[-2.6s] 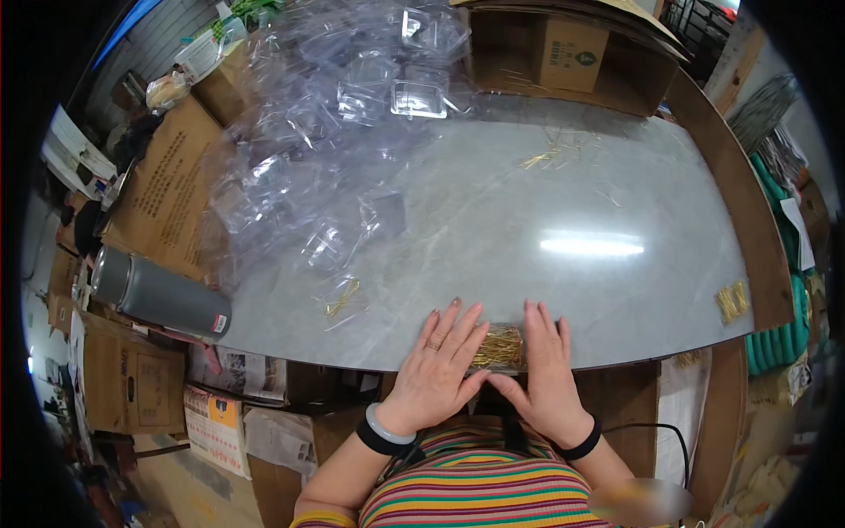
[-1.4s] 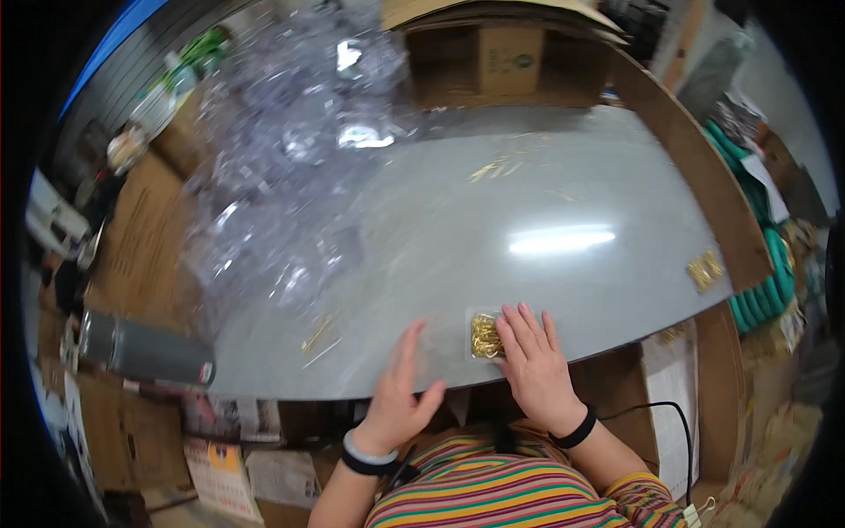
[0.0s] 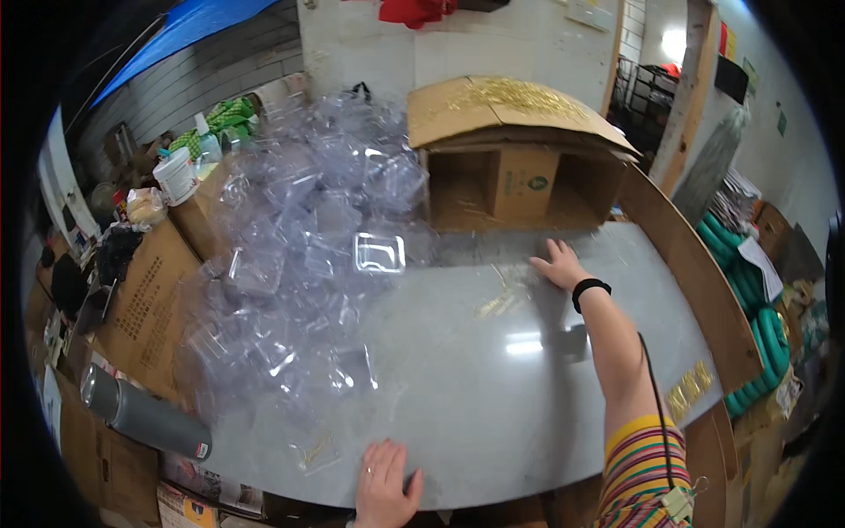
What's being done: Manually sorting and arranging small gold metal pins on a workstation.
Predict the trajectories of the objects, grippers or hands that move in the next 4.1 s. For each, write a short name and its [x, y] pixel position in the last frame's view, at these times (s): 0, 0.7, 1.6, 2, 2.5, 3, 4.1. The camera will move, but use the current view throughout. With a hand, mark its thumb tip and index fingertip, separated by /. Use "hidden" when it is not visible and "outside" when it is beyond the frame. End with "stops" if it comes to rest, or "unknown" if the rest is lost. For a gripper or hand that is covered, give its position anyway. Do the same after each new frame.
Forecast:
small bunch of gold pins: [507, 293] [443, 385] [424, 436] [435, 441] [428, 443] [424, 456] [448, 463]
left hand: [412, 476]/[395, 450] [427, 474]/[406, 445] [427, 485]/[431, 459] [441, 477]/[442, 449] [444, 474]/[449, 447] [445, 473]/[444, 455] [440, 473]/[432, 438]
right hand: [520, 269]/[536, 246] [462, 409]/[450, 367] [473, 471]/[463, 432] [483, 453]/[484, 433] [465, 422]/[452, 413] [403, 379]/[408, 363] [464, 459]/[454, 420]

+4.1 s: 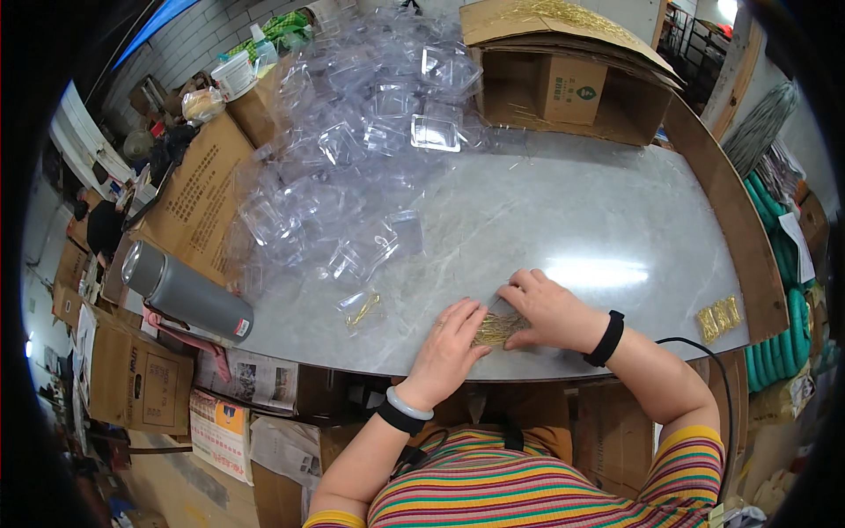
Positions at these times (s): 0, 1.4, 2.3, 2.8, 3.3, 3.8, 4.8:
small bunch of gold pins: [496, 329] [518, 333] [490, 345] [480, 342] [489, 346] [512, 342] [505, 341]
left hand: [484, 351]/[482, 310] [498, 354]/[502, 311] [491, 369]/[486, 300] [476, 362]/[475, 319] [487, 368]/[487, 324] [503, 366]/[510, 319] [491, 363]/[503, 322]
right hand: [509, 338]/[504, 294] [536, 318]/[523, 303] [505, 365]/[507, 325] [495, 365]/[489, 327] [503, 359]/[498, 329] [524, 366]/[526, 310] [528, 353]/[524, 347]

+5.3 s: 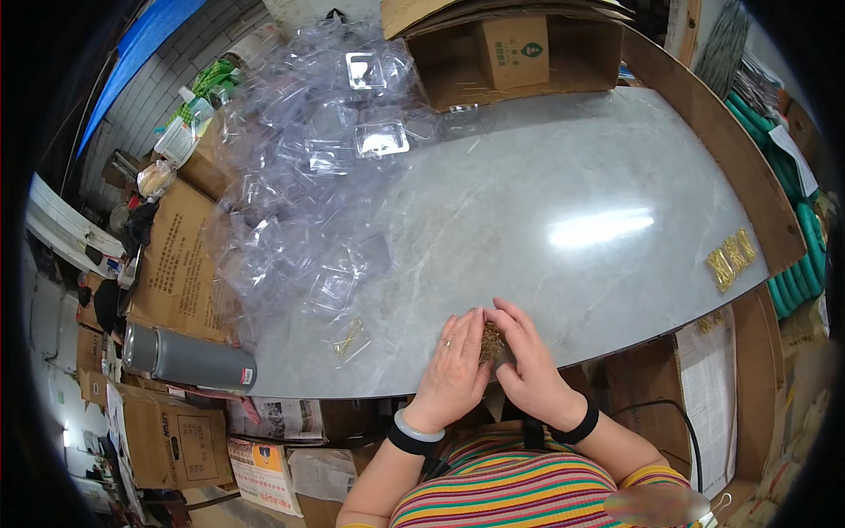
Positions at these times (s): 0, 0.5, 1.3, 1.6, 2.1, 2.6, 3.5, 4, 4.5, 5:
small bunch of gold pins: [491, 342] [470, 349] [478, 350] [482, 348] [478, 346] [471, 345] [495, 318] hidden hidden hidden
left hand: [487, 362]/[480, 312] [475, 363]/[442, 299] [474, 369]/[468, 319] [471, 363]/[474, 322] [475, 367]/[466, 318] [462, 355]/[460, 328] [488, 341]/[481, 308] [488, 339]/[485, 311] [480, 340]/[471, 295] [484, 340]/[482, 326]
right hand: [508, 359]/[493, 308] [496, 365]/[481, 333] [492, 365]/[477, 331] [495, 366]/[479, 317] [490, 366]/[474, 317] [484, 359]/[473, 330] [497, 340]/[486, 303] [491, 339]/[476, 302] [490, 337]/[469, 316] [498, 337]/[480, 320]

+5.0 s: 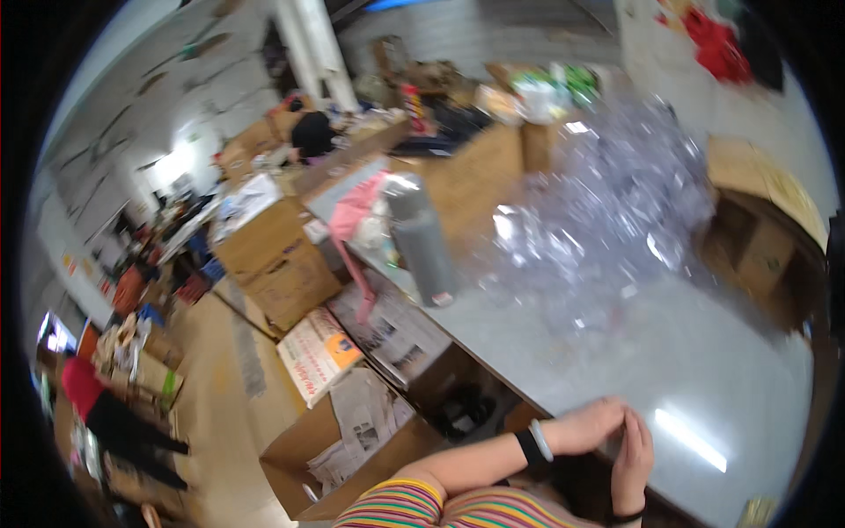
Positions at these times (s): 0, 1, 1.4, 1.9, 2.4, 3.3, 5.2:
small bunch of gold pins: hidden hidden [598, 418] [598, 421] [586, 425] [598, 416] [607, 434]
clear plastic tray with a few gold pins: [550, 350] [550, 350] [550, 350] [531, 372] [558, 458] [597, 419] [607, 434]
left hand: [614, 429]/[622, 419] [598, 430]/[626, 387] [525, 349]/[520, 343] [508, 370]/[504, 377] [542, 447]/[539, 453] [584, 421]/[586, 397] [585, 442]/[607, 410]
right hand: [626, 434]/[628, 414] [609, 443]/[616, 414] [607, 442]/[611, 416] [608, 443]/[611, 419] [593, 452]/[598, 426] [605, 434]/[610, 418] [617, 453]/[625, 452]

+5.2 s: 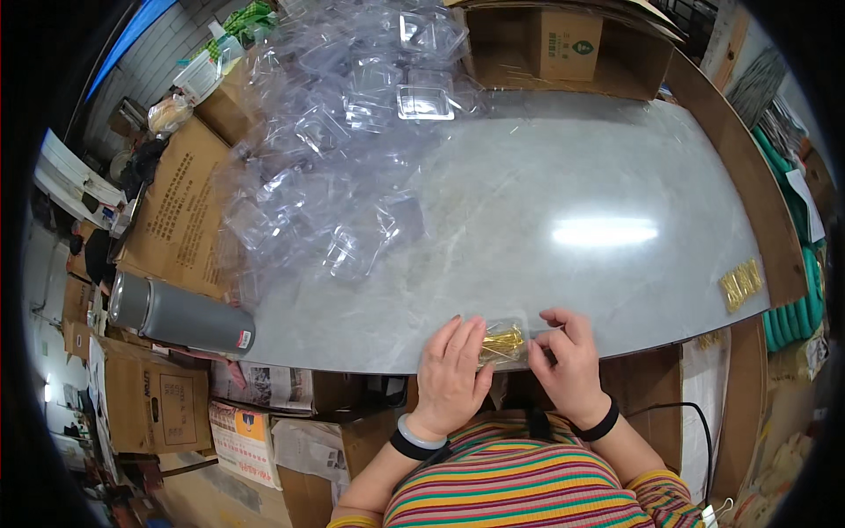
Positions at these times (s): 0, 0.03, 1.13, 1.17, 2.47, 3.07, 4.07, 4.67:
small bunch of gold pins: [502, 342] [502, 341] [488, 340] [487, 341] [490, 339] [508, 322] [507, 322] hidden
clear plastic tray with a few gold pins: [502, 342] [502, 341] [491, 340] [490, 340] [490, 339] [510, 320] [510, 318] hidden
left hand: [486, 364]/[480, 322] [487, 364]/[480, 322] [469, 363]/[447, 334] [466, 361]/[450, 340] [474, 351]/[470, 324] [485, 355]/[498, 326] [494, 344]/[486, 304] [509, 344]/[473, 283]
right hand: [531, 350]/[539, 345] [531, 348]/[539, 343] [487, 345]/[497, 333] [486, 345]/[497, 333] [504, 334]/[501, 319] [518, 327]/[515, 318] [528, 336]/[509, 304] [493, 323]/[474, 284]

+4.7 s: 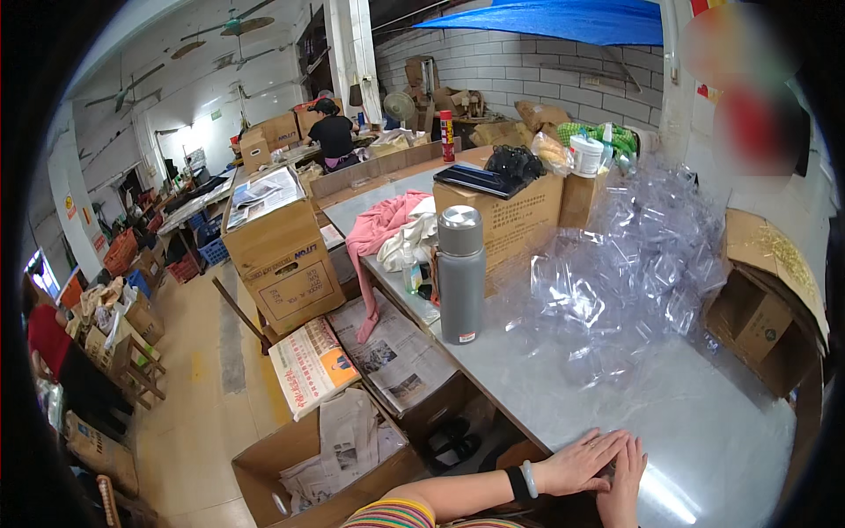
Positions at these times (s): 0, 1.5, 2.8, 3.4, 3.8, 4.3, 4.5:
flat brown cardboard sheet: [775, 261] [786, 267] [802, 323] [774, 432] [748, 443] [745, 468] [746, 487]
large pile of gold pins: [788, 259] [792, 261] [809, 314] [775, 424] [742, 432] [734, 406] [734, 406]
left hand: [609, 489]/[624, 439] [561, 447]/[573, 413] [568, 442]/[577, 410] [572, 439]/[580, 407] [574, 439]/[582, 406] [578, 447]/[591, 415] [576, 448]/[590, 416]
right hand: [608, 472]/[623, 441] [798, 294]/[795, 292] unknown

